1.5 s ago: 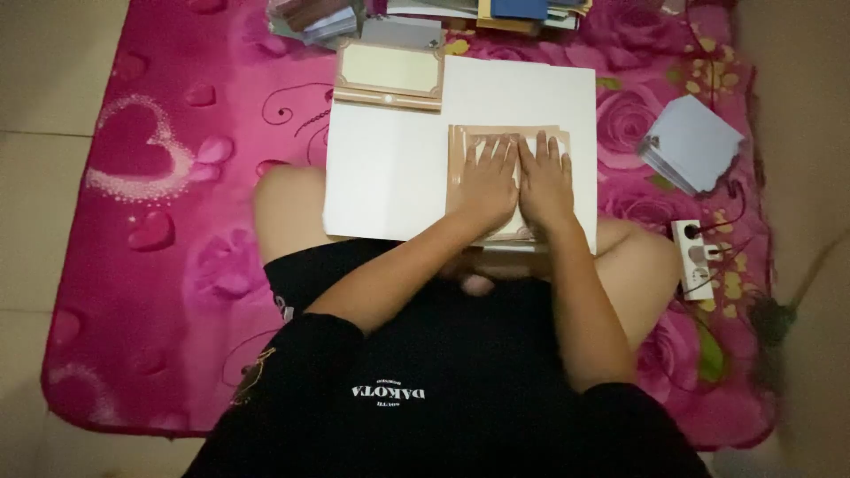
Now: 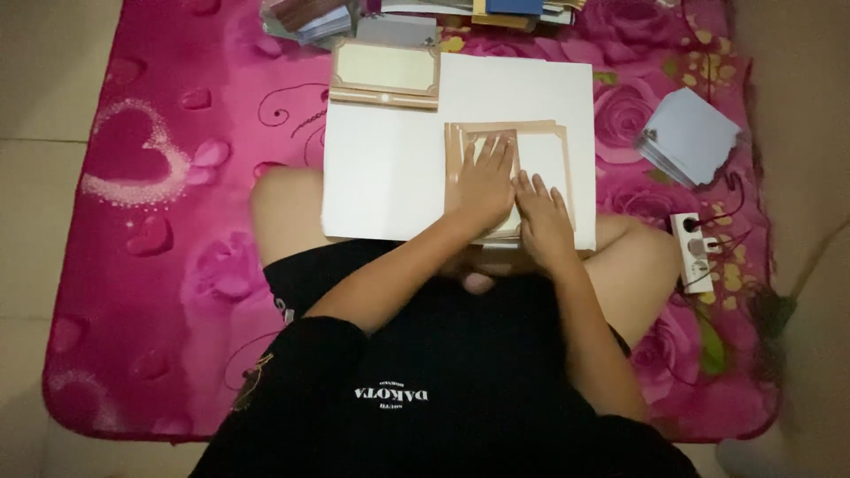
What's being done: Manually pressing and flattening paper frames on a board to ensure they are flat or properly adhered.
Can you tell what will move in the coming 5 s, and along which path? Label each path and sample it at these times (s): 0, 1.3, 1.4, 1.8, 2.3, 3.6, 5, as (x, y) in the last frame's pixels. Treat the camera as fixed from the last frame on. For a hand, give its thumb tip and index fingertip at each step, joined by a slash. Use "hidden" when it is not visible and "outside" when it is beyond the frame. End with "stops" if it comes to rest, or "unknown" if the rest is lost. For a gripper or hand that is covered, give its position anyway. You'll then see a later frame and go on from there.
left hand: (512, 182)/(513, 145) (510, 182)/(511, 143) (510, 182)/(510, 143) (510, 180)/(512, 142) (512, 180)/(513, 142) (511, 166)/(507, 128) (511, 161)/(512, 130)
right hand: (526, 211)/(514, 177) (524, 209)/(520, 176) (524, 217)/(522, 182) (522, 173)/(518, 141) (520, 180)/(518, 149) (521, 195)/(514, 164) (522, 183)/(518, 150)

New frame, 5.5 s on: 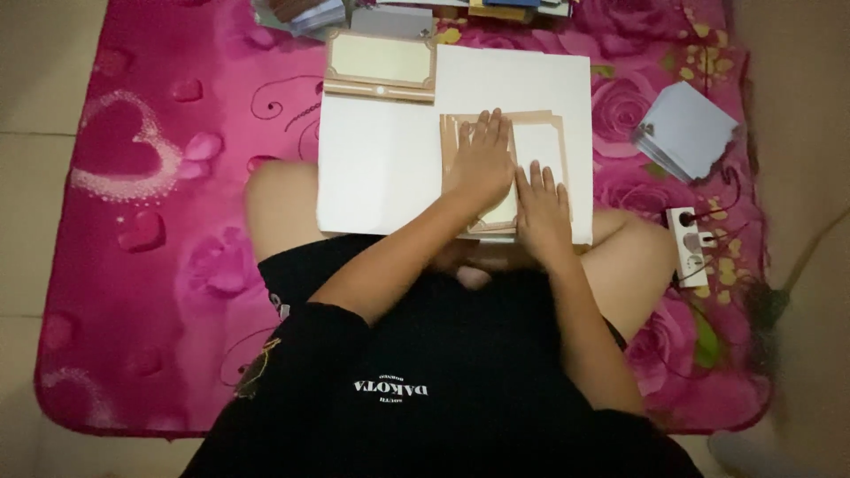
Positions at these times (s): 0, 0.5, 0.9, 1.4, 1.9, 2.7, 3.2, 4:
tan-bordered folding card: (478, 173) (478, 173) (478, 172) (479, 173) (480, 173) (482, 175) (470, 176) (365, 168)
left hand: (505, 158)/(505, 122) (505, 155)/(503, 122) (507, 154)/(506, 122) (507, 156)/(507, 126) (509, 153)/(509, 123) (512, 163)/(518, 140) (442, 233)/(479, 203) (451, 198)/(456, 169)
right hand: (523, 202)/(519, 169) (521, 176)/(517, 148) (518, 167)/(514, 137) (522, 196)/(521, 166) (525, 196)/(520, 166) (527, 187)/(527, 162) (529, 181)/(532, 161) (530, 182)/(535, 164)

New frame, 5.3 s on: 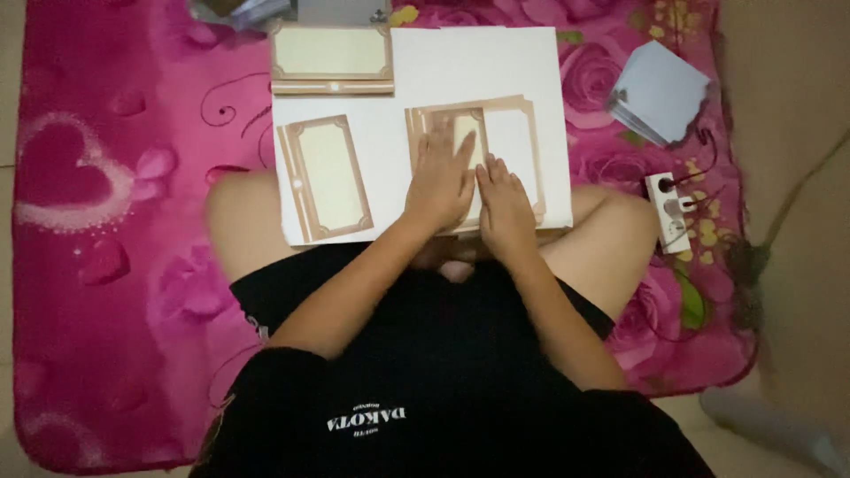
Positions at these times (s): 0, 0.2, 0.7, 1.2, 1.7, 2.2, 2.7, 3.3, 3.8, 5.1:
tan-bordered folding card: (452, 167) (444, 168) (436, 173) (438, 180) stops
right hand: (489, 198)/(480, 166) (489, 198)/(478, 161) (488, 196)/(476, 159) (490, 212)/(481, 172) (486, 184)/(479, 148) (481, 164)/(476, 128) (481, 165)/(479, 130) (485, 177)/(480, 139) (485, 210)/(480, 172) (488, 204)/(481, 166)

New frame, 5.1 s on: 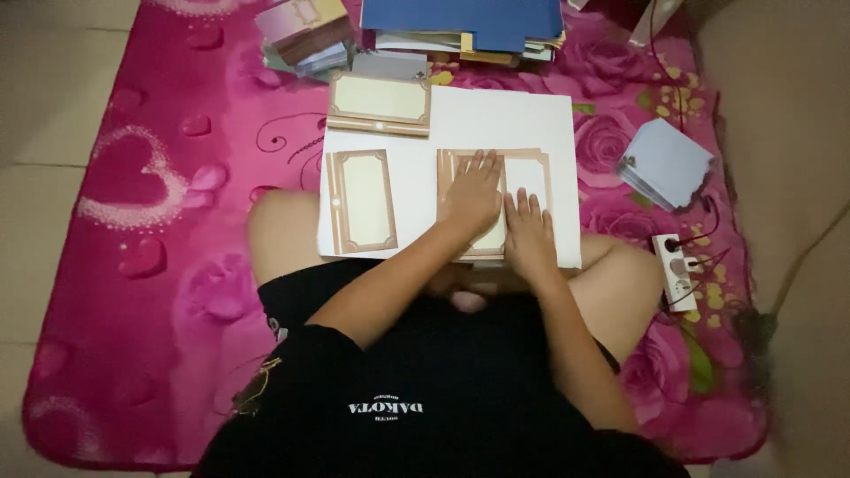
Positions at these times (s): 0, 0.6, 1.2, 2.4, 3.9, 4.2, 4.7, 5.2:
right hand: (512, 230)/(507, 197) (513, 236)/(507, 202) (512, 217)/(510, 191) (512, 218)/(511, 191) (515, 227)/(511, 198) (509, 188)/(505, 158) (507, 204)/(507, 174) (515, 239)/(514, 208)

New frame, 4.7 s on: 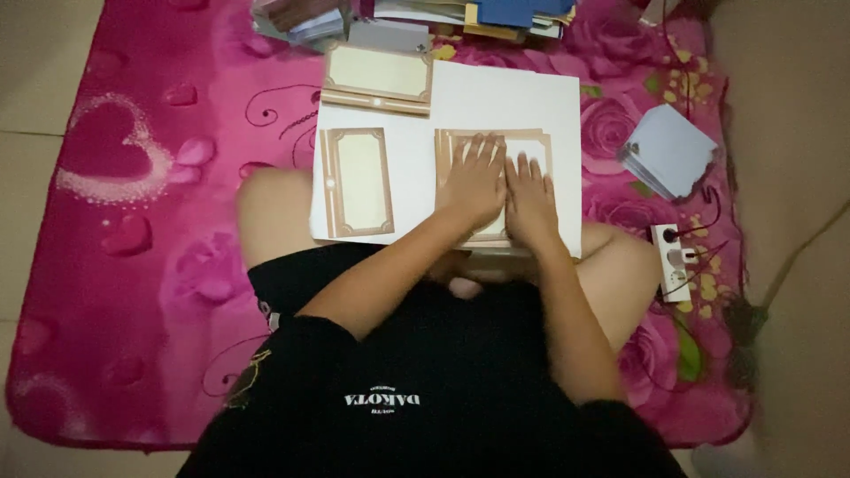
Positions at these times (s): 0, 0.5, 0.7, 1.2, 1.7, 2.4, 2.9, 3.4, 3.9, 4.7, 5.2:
right hand: (508, 192)/(508, 160) (515, 228)/(515, 196) (511, 187)/(513, 157) (514, 204)/(506, 173) (520, 203)/(516, 173) (519, 203)/(513, 176) (516, 178)/(511, 146) (511, 193)/(509, 164) (513, 175)/(510, 146) (514, 175)/(510, 146) (515, 158)/(510, 131)

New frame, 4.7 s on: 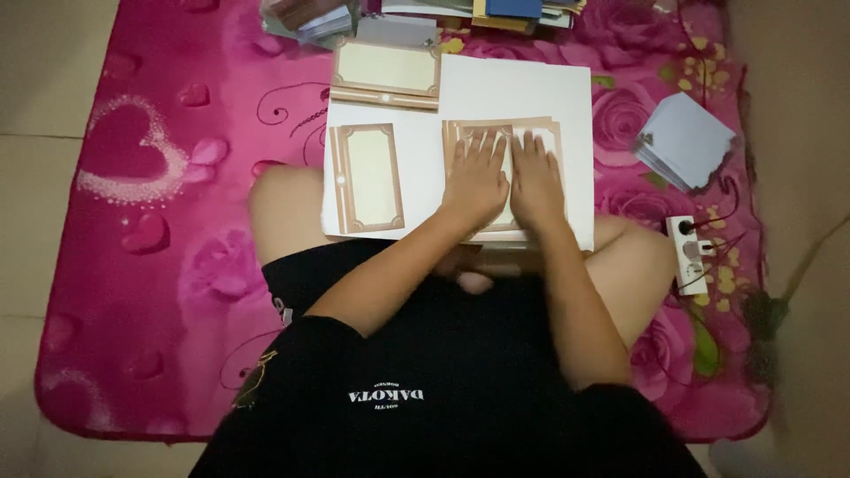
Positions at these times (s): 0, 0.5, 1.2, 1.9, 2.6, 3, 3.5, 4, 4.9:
tan-bordered folding card: (478, 178) (477, 179) (480, 182) (426, 163) (373, 169) stops
tan-bordered folding card: (530, 174) (530, 174) (530, 174) (530, 174) (530, 174) (519, 151) (531, 148) (535, 140) (494, 157)
left hand: (502, 176)/(503, 141) (504, 180)/(504, 143) (509, 190)/(512, 157) (444, 218)/(463, 194) (463, 200)/(469, 169) (514, 180)/(514, 146) (517, 164)/(520, 153) (517, 162)/(515, 153) (511, 175)/(505, 143)
right hand: (517, 169)/(513, 138) (518, 151)/(513, 123) (520, 165)/(511, 132) (542, 150)/(537, 133) (539, 158)/(537, 143) (543, 179)/(571, 164) (514, 200)/(524, 173) (524, 199)/(535, 177) (520, 209)/(512, 172)

